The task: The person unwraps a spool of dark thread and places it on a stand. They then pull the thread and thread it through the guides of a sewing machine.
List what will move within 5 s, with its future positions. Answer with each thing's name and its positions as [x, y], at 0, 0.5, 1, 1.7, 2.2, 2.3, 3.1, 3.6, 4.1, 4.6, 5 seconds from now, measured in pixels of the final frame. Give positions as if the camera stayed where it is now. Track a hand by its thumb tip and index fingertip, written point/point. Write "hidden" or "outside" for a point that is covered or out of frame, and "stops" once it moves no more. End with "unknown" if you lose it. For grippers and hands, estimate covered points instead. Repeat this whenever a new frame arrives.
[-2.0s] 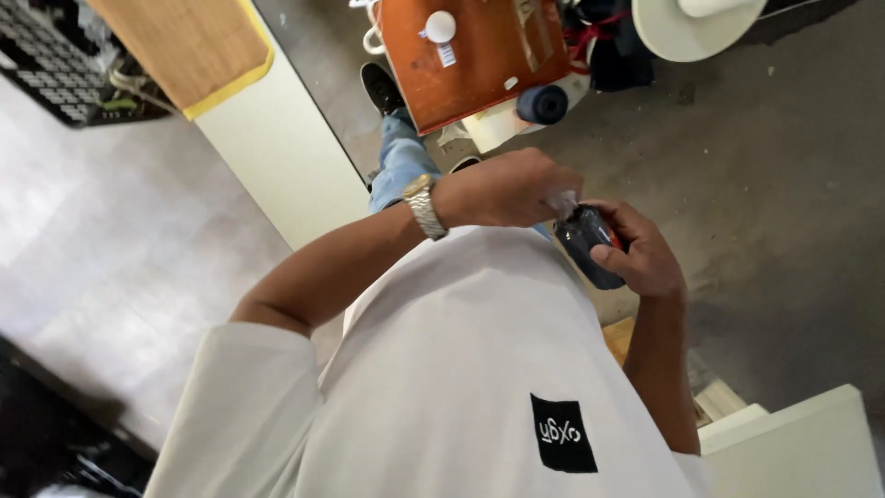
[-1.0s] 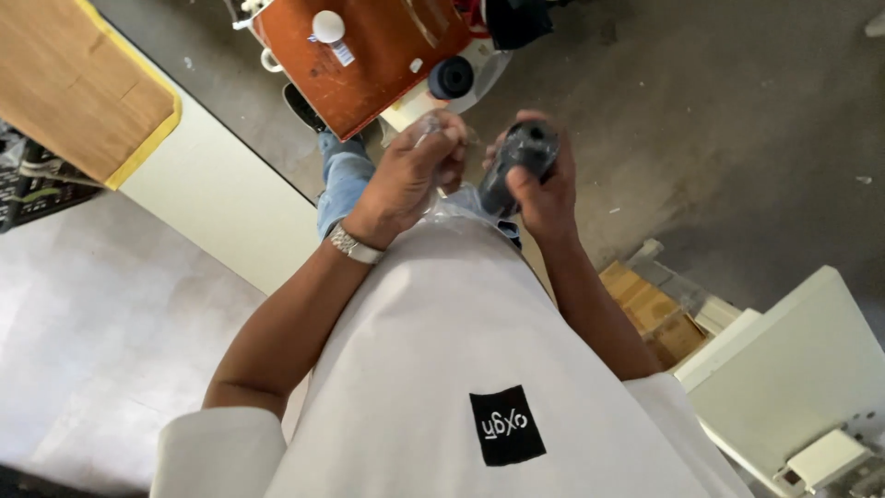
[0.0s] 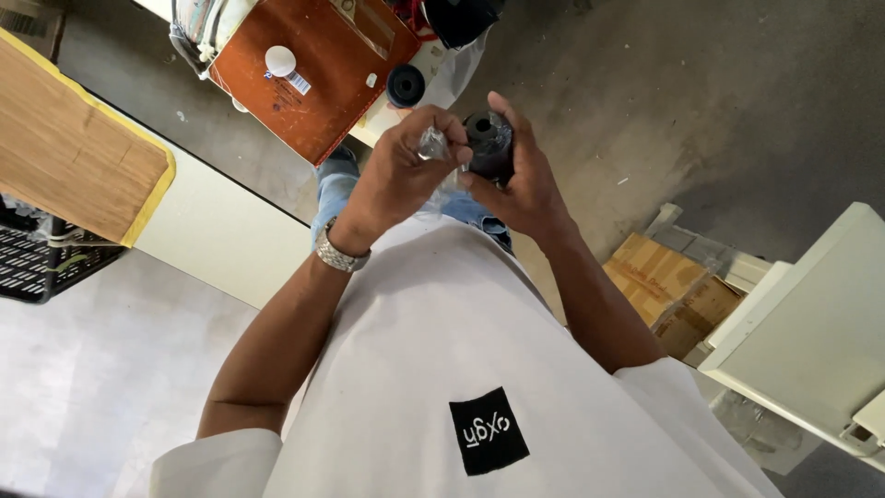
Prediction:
dark thread spool with orange label: [488, 145] [482, 133] [523, 107] [467, 151] [452, 130] [456, 126] [457, 120] [324, 20] [293, 4] stops
dark thread spool: hidden hidden hidden hidden hidden hidden hidden hidden hidden outside [430, 140]
clear plastic wrap: [434, 144] [437, 141] [444, 200] [425, 158] [411, 153] [416, 156] [368, 162] [260, 210] [243, 234] [246, 193] [329, 144]
left hand: [468, 149]/[458, 144] [449, 144]/[450, 138] [477, 200]/[476, 196] [455, 158]/[448, 132] [445, 165]/[423, 126] [429, 158]/[420, 135] [327, 119]/[326, 121] [207, 164]/[211, 172] [221, 193]/[222, 203] [250, 149]/[248, 150] [357, 150]/[339, 115]
right hand: [464, 175]/[493, 99] [454, 162]/[493, 90] [571, 77]/[521, 78] [472, 146]/[484, 98] [445, 132]/[461, 91] [439, 128]/[460, 93] [459, 106]/[447, 82] [306, 53]/outside outside [371, 8]/outside [427, 169]/[423, 100]

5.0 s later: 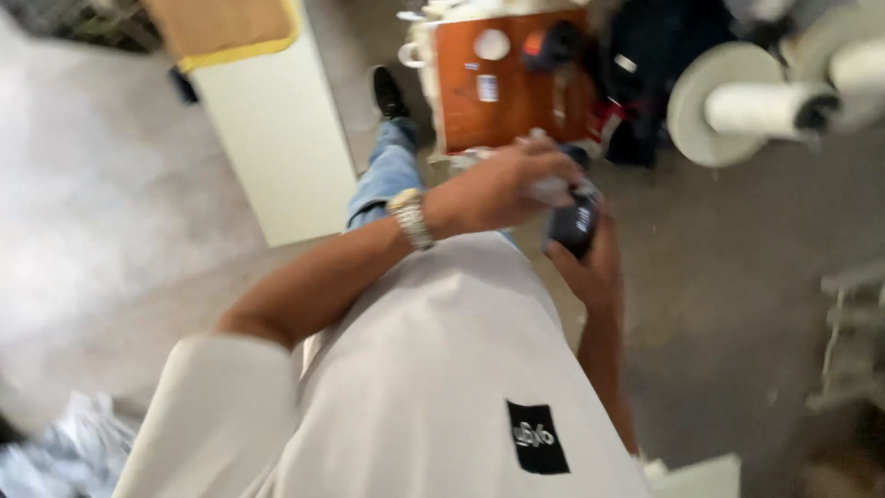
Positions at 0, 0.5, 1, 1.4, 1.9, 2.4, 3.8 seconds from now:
dark thread spool: [573, 221] [577, 233] [572, 246] [585, 248] [581, 268] [571, 259] [650, 266]
clear plastic wrap: [548, 185] [453, 202] [552, 228] [500, 200] [518, 169] [508, 166] [543, 226]
left hand: [561, 204]/[582, 178] [546, 224]/[569, 200] [554, 246]/[570, 222] [556, 258]/[568, 256] [558, 248]/[578, 259] [563, 236]/[564, 239] [565, 242]/[561, 227]
right hand: [554, 238]/[589, 192] [549, 249]/[599, 204] [534, 260]/[589, 205] [551, 254]/[609, 221] [556, 281]/[596, 234] [549, 282]/[585, 225] [686, 282]/[674, 230]

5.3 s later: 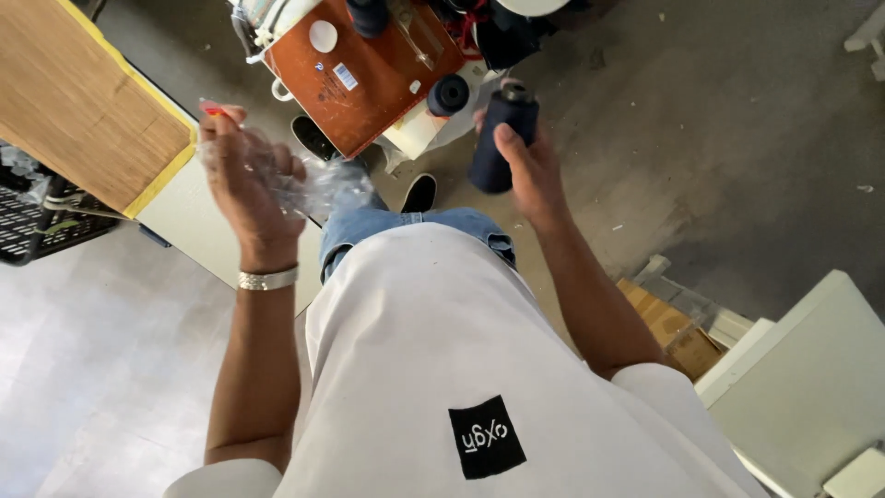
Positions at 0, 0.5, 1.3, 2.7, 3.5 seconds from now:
dark thread spool: [502, 138] outside [409, 9] stops
clear plastic wrap: [304, 180] [276, 208] [445, 212] [465, 136] hidden
left hand: [230, 119]/[246, 124] [267, 184]/[246, 181] [430, 180]/[431, 175] [441, 114]/[449, 110] [495, 158]/[493, 132]
right hand: [494, 125]/[485, 103] [388, 14]/outside [478, 204]/[449, 182] [530, 121]/[511, 117] [467, 84]/[474, 72]

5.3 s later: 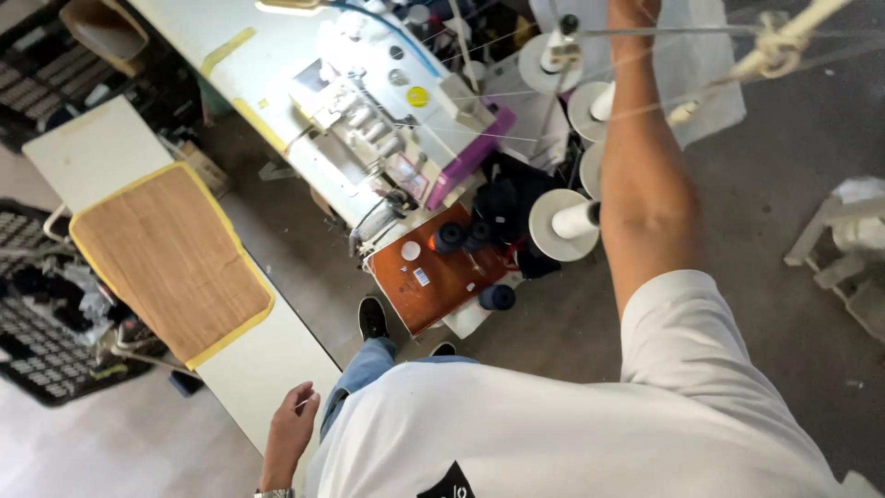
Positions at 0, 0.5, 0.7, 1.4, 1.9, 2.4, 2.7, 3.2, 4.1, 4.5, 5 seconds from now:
scissors: hidden hidden hidden hidden hidden hidden hidden [448, 288] [477, 276] [443, 255] [425, 240]
white thread strands: hidden [634, 92] [539, 112] [514, 240] [484, 175] [491, 203] [474, 169] [474, 175] [439, 157] [374, 159] [401, 165]
left hand: [317, 395]/[314, 384] [335, 321]/[334, 310] [387, 282]/[387, 268] [508, 245]/[501, 237] [454, 165]/[447, 171] [459, 206]/[458, 210] [442, 165]/[428, 174] [456, 177]/[433, 182] [392, 181]/[408, 179] [374, 154]/[383, 161] [377, 169]/[381, 175]

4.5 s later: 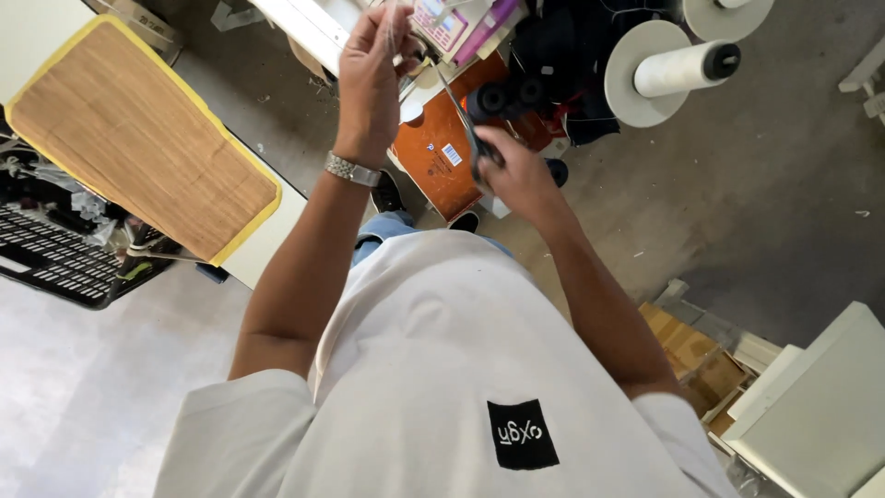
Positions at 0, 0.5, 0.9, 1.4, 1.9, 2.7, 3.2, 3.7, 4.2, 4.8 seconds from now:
scissors: [472, 134] [447, 116] [429, 102] [407, 85] stops
white thread strands: [398, 25] [436, 29] [431, 41] [535, 48] hidden hidden hidden hidden hidden hidden
white thread spool: [684, 69] [684, 69] [684, 69] [684, 69] [680, 73] [394, 204] [329, 309] [326, 288] hidden hidden
white thread spool: hidden hidden hidden hidden outside [368, 156] [294, 308] [284, 287] hidden hidden
white thread spool: outside outside outside outside outside outside outside outside outside [502, 232]
white thread spool: outside outside outside outside outside outside outside outside outside [472, 191]
left hand: [398, 16]/[411, 27] [403, 40]/[408, 48] [395, 39]/[398, 54] [447, 139]/[449, 153] [687, 107]/[702, 33] [400, 216]/[383, 178] [320, 304]/[325, 304] [310, 284]/[313, 279] [54, 280]/[73, 268] [470, 234]/[482, 201]
right hand: [486, 162]/[473, 133] [409, 96]/[423, 97] [419, 58]/[423, 46] [670, 82]/[656, 61] outside unknown

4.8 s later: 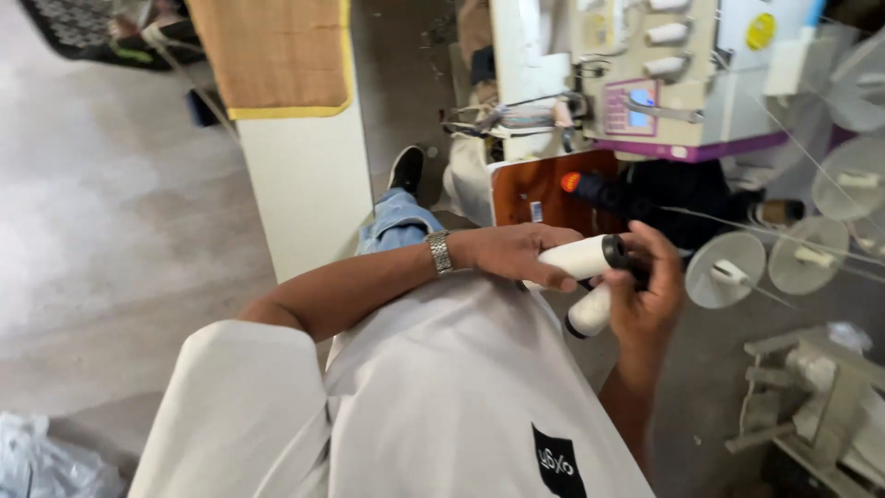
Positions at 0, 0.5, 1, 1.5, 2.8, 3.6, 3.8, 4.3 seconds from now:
navy thread spool: [586, 270] [586, 270] [586, 270] [587, 273] [635, 254] [648, 267] [647, 268] [640, 305]
white thread spool: [592, 310] [335, 172] hidden hidden hidden hidden hidden hidden
white thread spool: [581, 257] [321, 137] hidden hidden hidden hidden hidden hidden
left hand: [569, 293]/[589, 273] [332, 145]/[351, 153] [269, 52]/[289, 31] [530, 249]/[537, 230] [602, 277]/[613, 249] [608, 239]/[604, 234] [620, 272]/[624, 253] [647, 246]/[644, 256]
right hand: [619, 265]/[640, 225] [565, 256]/[569, 233] [587, 291]/[591, 275] [580, 281]/[615, 273] [674, 279]/[637, 239] [686, 295]/[652, 264] [683, 296]/[651, 264] [661, 321]/[657, 278]

